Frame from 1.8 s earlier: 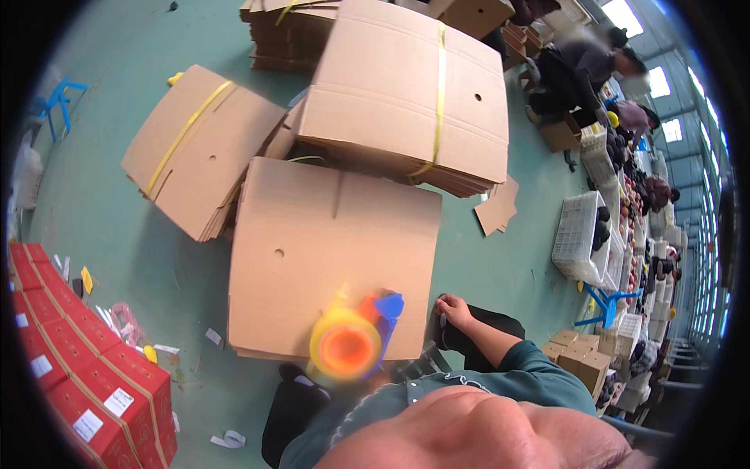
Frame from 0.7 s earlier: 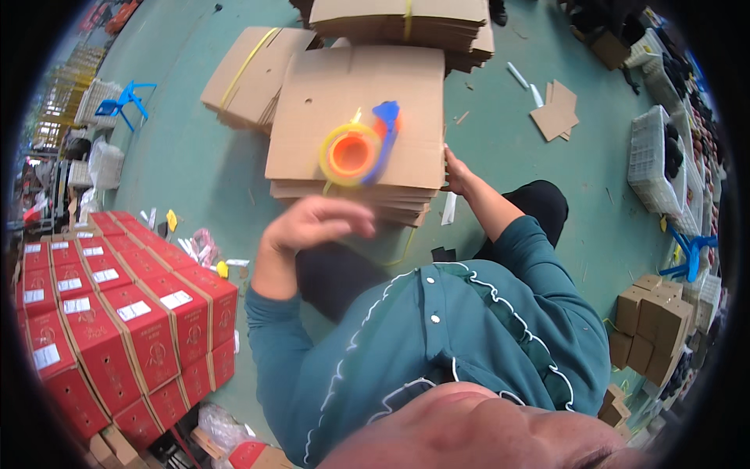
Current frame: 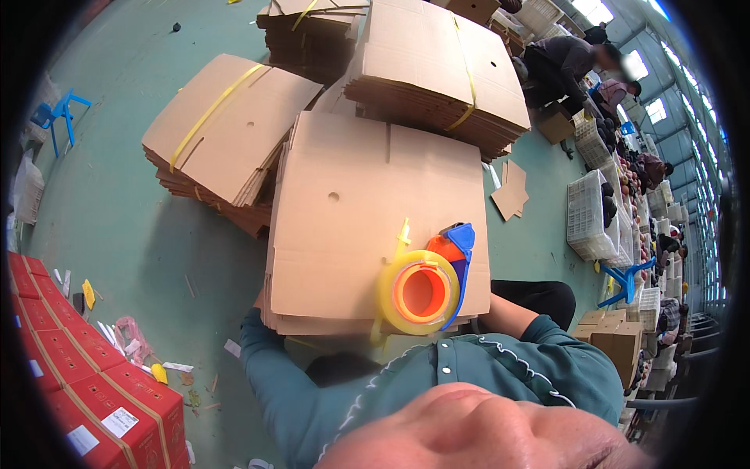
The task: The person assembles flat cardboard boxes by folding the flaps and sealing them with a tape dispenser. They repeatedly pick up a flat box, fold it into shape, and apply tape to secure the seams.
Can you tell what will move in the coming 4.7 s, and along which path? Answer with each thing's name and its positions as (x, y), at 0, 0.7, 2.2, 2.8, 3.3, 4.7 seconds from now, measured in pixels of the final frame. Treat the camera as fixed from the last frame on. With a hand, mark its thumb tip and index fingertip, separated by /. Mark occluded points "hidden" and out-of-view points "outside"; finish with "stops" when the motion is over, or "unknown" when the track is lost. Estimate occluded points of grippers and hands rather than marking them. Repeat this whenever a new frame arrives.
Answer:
blue and orange tape dispenser: (427, 284) (427, 284) (488, 312) (291, 175) (229, 149) (394, 322)
stack of flat cardboard boxes: (375, 229) (394, 254) (491, 328) (522, 313) (505, 444) (505, 444)
brown cardboard box: (381, 217) (393, 231) (399, 257) (412, 275) (410, 275) (562, 339)
left hand: (299, 288)/(292, 284) (318, 282)/(316, 279) (499, 350)/(513, 306) (295, 221)/(268, 171) (272, 186)/(244, 154) (554, 449)/(540, 412)
right hand: (451, 264)/(436, 270) (470, 229)/(449, 239) (478, 227)/(489, 203) (483, 232)/(496, 207) (486, 230)/(491, 214) (643, 282)/(598, 255)

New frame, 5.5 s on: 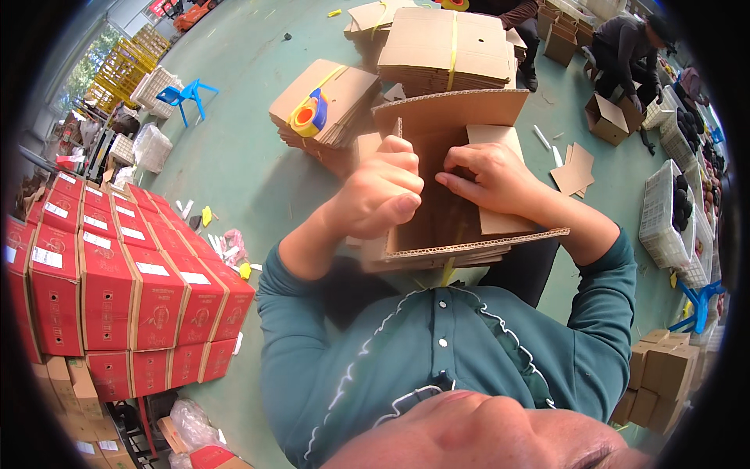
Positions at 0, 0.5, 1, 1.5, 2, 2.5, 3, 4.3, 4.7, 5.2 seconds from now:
blue and orange tape dispenser: (308, 115) (308, 115) (308, 115) (308, 115) (308, 115) (308, 115) (308, 115) (407, 133) (422, 151) (431, 153)
brown cardboard box: (451, 182) (458, 187) (455, 182) (446, 189) (452, 192) (451, 196) (445, 190) (455, 197) (487, 192) (516, 194)
left hand: (420, 203)/(389, 217) (472, 227)/(501, 210) (431, 131)/(445, 115) (451, 132)/(473, 120) (453, 173)/(474, 143) (457, 167)/(478, 148) (454, 158)/(470, 145) (358, 89)/(383, 110) (396, 111)/(404, 135) (410, 109)/(411, 137)
right hand: (446, 178)/(455, 171) (518, 179)/(486, 161) (469, 263)/(444, 177) (470, 255)/(437, 188) (479, 254)/(455, 202) (484, 265)/(456, 213) (480, 266)/(458, 213) (466, 238)/(448, 191) (472, 239)/(459, 177) (510, 140)/(493, 168)

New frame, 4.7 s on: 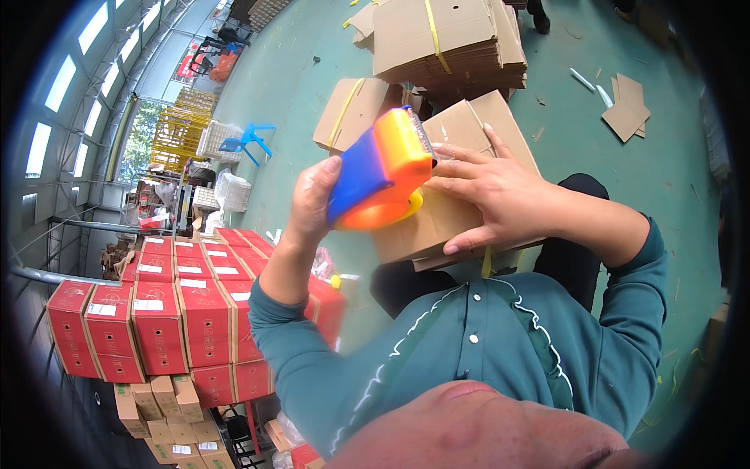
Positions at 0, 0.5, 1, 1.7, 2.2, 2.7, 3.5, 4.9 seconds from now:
blue and orange tape dispenser: (380, 171) (383, 172) (397, 176) (392, 201) (390, 200) (403, 186) (425, 186) (318, 267)
brown cardboard box: (445, 193) (464, 191) (464, 191) (464, 191) (451, 201) (467, 196) (460, 210) (305, 214)
left hand: (331, 155)/(364, 162) (338, 150)/(366, 163) (352, 162)/(370, 145) (341, 194)/(355, 169) (320, 191)/(346, 167) (335, 173)/(364, 149) (358, 182)/(382, 152) (273, 267)/(290, 253)
right hand: (450, 241)/(429, 181) (440, 134)/(449, 165) (462, 139)/(476, 163) (497, 179)/(503, 197) (466, 193)/(477, 205) (472, 184)/(471, 152) (454, 120)/(443, 134) (354, 215)/(357, 213)

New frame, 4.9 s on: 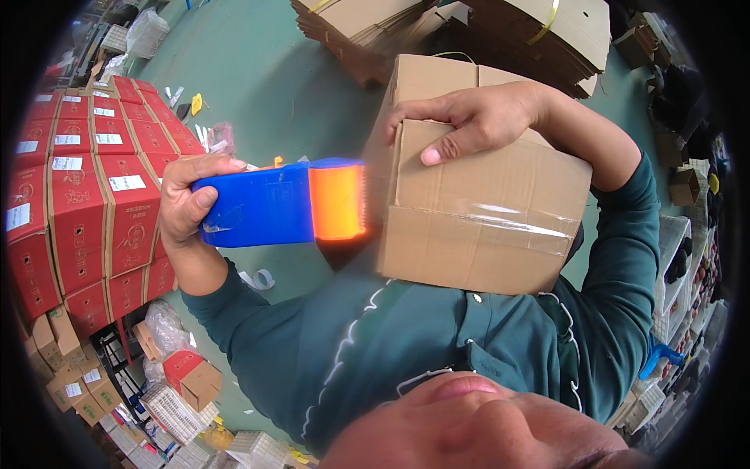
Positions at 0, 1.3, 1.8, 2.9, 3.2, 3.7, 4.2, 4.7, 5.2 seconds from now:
blue and orange tape dispenser: (284, 203) (408, 163) (397, 156) (354, 5) (360, 7) stops
brown cardboard box: (483, 209) (360, 239) (309, 291) (473, 190) (548, 260) (564, 245) (554, 208) (562, 217) (523, 158)
left hand: (209, 197)/(239, 165) (356, 166)/(372, 154) (394, 131)/(377, 136) (361, 11)/outside (467, 270)/(501, 180) (481, 252)/(505, 200) (491, 220)/(508, 193) (530, 245)/(557, 208) (457, 168)/(456, 135)
right hand: (420, 165)/(392, 146) (459, 173)/(416, 112) (444, 236)/(443, 195) (473, 167)/(419, 104) (531, 312)/(548, 160) (541, 275)/(595, 198) (553, 248)/(603, 181) (542, 270)/(569, 192) (504, 220)/(514, 194)

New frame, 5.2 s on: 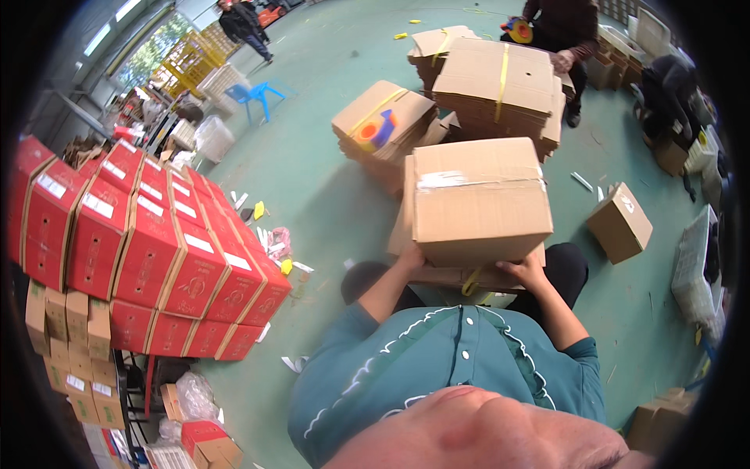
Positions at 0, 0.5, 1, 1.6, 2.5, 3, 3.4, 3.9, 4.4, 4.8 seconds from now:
brown cardboard box: (478, 199) (556, 209) (689, 214) (614, 160) stops
brown cardboard box: hidden hidden (497, 207) (463, 218) (454, 210) (463, 222) (465, 226) (480, 205) (469, 229) (474, 230)
brown cardboard box: (619, 223) (619, 223) (619, 223) (612, 240) (615, 253) stops
left hand: (444, 232)/(443, 211) (486, 240)/(488, 224) (507, 263)/(521, 244) (403, 243)/(388, 224) (362, 197)/(365, 193) (394, 191)/(368, 164) (414, 220)/(416, 195) (409, 248)/(414, 234) (487, 273)/(477, 270) (481, 229)/(497, 169)
right hand: (497, 266)/(501, 243) (577, 278)/(596, 262) (674, 255)/(667, 253) (589, 244)/(596, 248) (553, 209)/(546, 193) (572, 228)/(542, 208) (528, 213)/(499, 188) (565, 149)/(527, 111) (471, 222)/(463, 197) (539, 323)/(495, 271)

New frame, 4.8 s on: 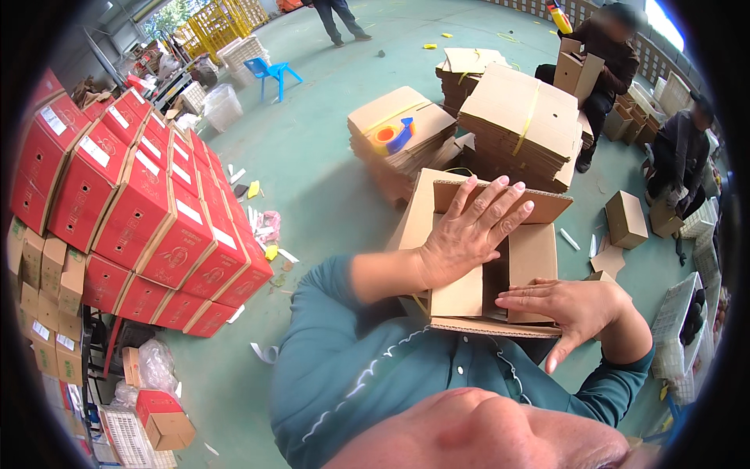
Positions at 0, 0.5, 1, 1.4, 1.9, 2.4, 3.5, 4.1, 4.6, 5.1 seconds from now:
blue and orange tape dispenser: (394, 135) (394, 135) (394, 135) (394, 135) (394, 134) (407, 111) (461, 223) (463, 225) (459, 228) (482, 240)
brown cardboard box: (495, 258) (490, 270) (484, 264) (485, 262) (489, 263) (488, 244) (553, 280) stops
left hand: (495, 256)/(529, 204) (473, 220)/(511, 206) (481, 226)/(492, 209) (478, 232)/(493, 217) (400, 145)/(389, 136) (378, 87)/(403, 103) (451, 193)/(448, 206) (455, 196)/(449, 207) (448, 201)/(443, 210) (475, 217)/(454, 222)
right hand: (536, 359)/(503, 301) (513, 303)/(512, 272) (497, 328)/(483, 286) (498, 330)/(485, 289) (503, 335)/(489, 290) (493, 317)/(483, 272) (548, 225)/(533, 236) (546, 239)/(534, 246) (566, 222)/(533, 233) (544, 250)/(541, 266)

